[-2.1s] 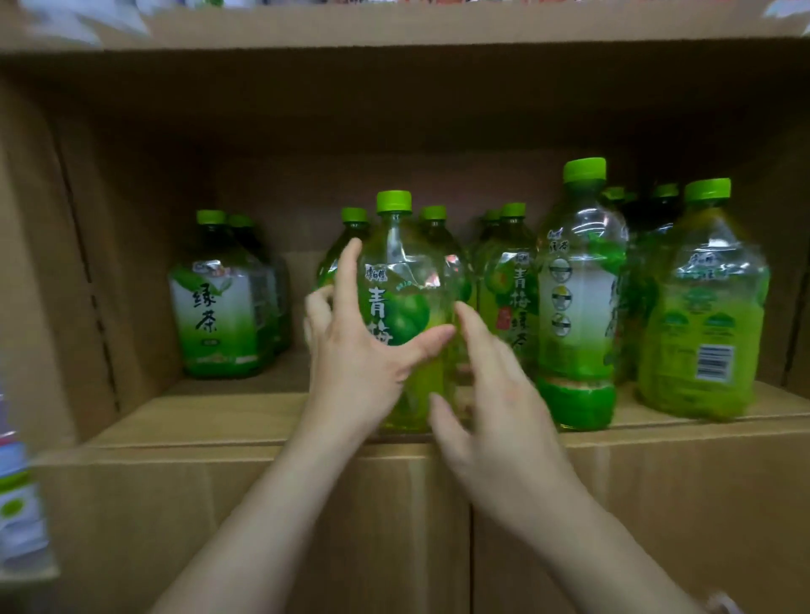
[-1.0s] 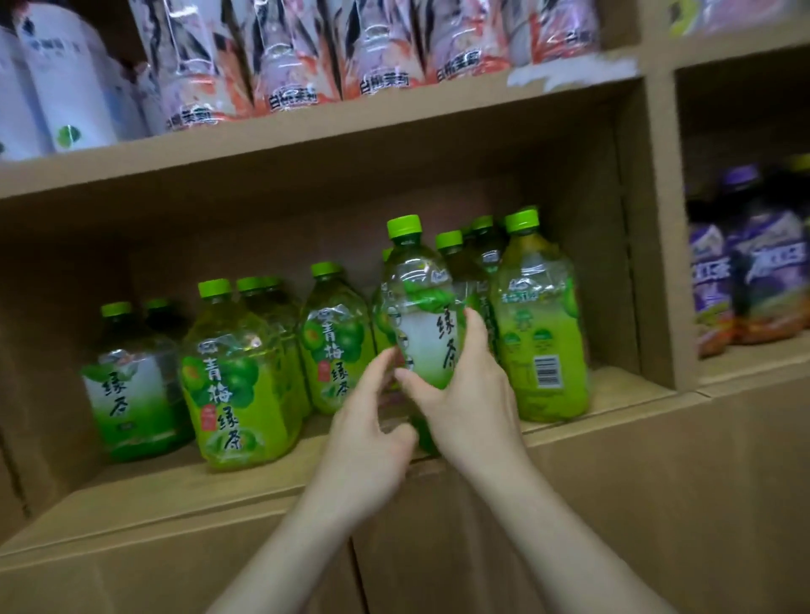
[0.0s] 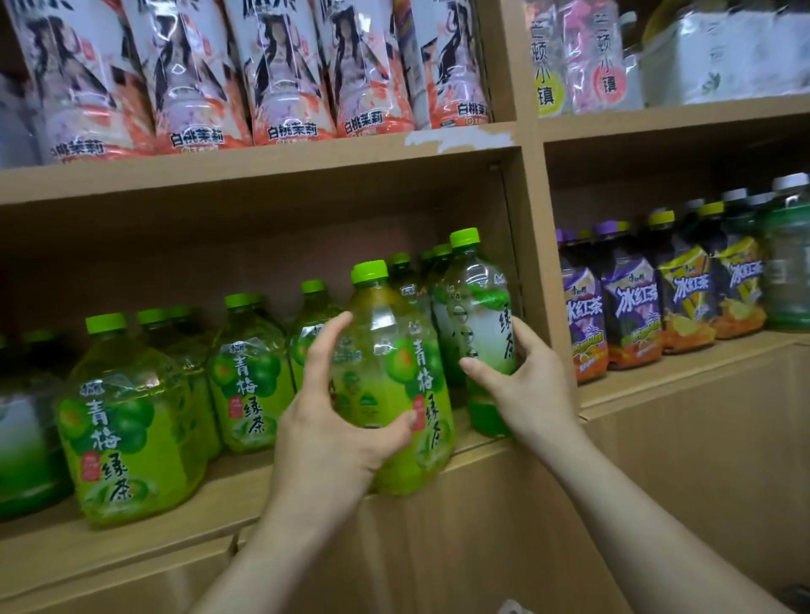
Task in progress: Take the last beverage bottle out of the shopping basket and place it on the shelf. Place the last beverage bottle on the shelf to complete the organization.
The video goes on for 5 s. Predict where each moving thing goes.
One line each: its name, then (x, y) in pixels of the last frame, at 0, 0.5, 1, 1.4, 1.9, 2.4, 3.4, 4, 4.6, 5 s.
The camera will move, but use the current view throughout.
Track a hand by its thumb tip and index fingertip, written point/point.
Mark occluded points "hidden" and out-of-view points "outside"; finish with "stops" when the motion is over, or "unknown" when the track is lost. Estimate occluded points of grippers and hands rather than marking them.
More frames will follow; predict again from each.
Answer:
slim green tea bottle: (482, 332) (471, 333) (458, 325) (464, 319) stops
large green plum tea bottle: (390, 382) (278, 394) (274, 386) (274, 386) (278, 391) (251, 393) (224, 397) (206, 399) (260, 414) (260, 414)
large green plum tea bottle: (370, 352) (370, 352) (374, 343) (383, 358) (374, 360) (351, 369) (316, 374) (299, 375) (332, 379) (332, 379)
left hand: (432, 420)/(362, 313) (292, 417)/(240, 341) (437, 362)/(438, 306) (415, 368)/(424, 327) (315, 409)/(255, 315) (258, 424)/(221, 333) (185, 457)/(62, 366) (224, 473)/(206, 407) (617, 560)/(631, 544) outside
right hand: (463, 364)/(490, 323) (451, 367)/(497, 320) (449, 352)/(480, 326) (454, 341)/(479, 317) (342, 395)/(406, 297) (305, 405)/(381, 313) (275, 408)/(349, 315) (243, 443)/(294, 335) (684, 547)/(670, 525) outside

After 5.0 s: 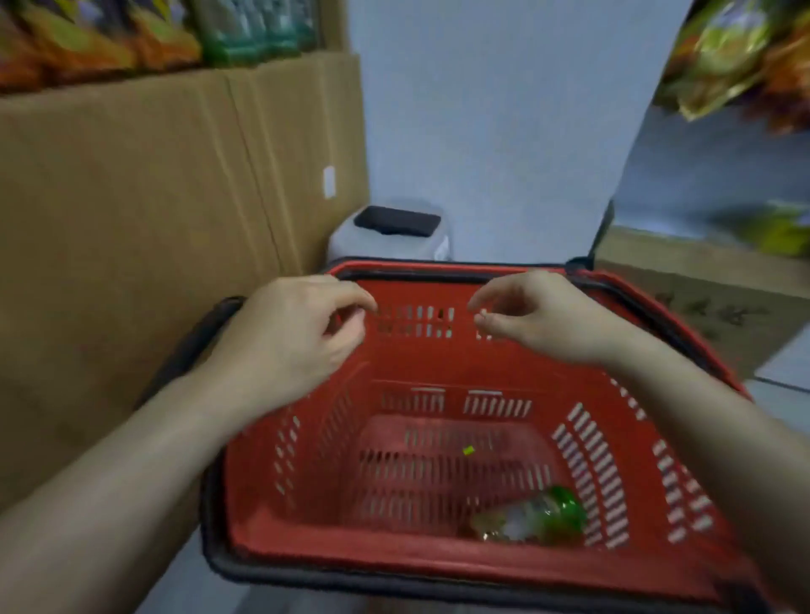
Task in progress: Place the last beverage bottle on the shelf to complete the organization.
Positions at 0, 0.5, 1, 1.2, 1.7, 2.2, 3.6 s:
slim green tea bottle: (525, 519) (525, 519) (525, 513) (500, 459) (310, 370) hidden hidden
left hand: (366, 315)/(377, 315) (542, 519)/(526, 459) (501, 514)/(477, 482) (482, 443)/(477, 411) (252, 409)/(265, 372) outside unknown
right hand: (471, 320)/(467, 320) (523, 374)/(519, 356) (526, 511)/(506, 425) (484, 503)/(467, 439) (340, 370)/(343, 344) outside outside

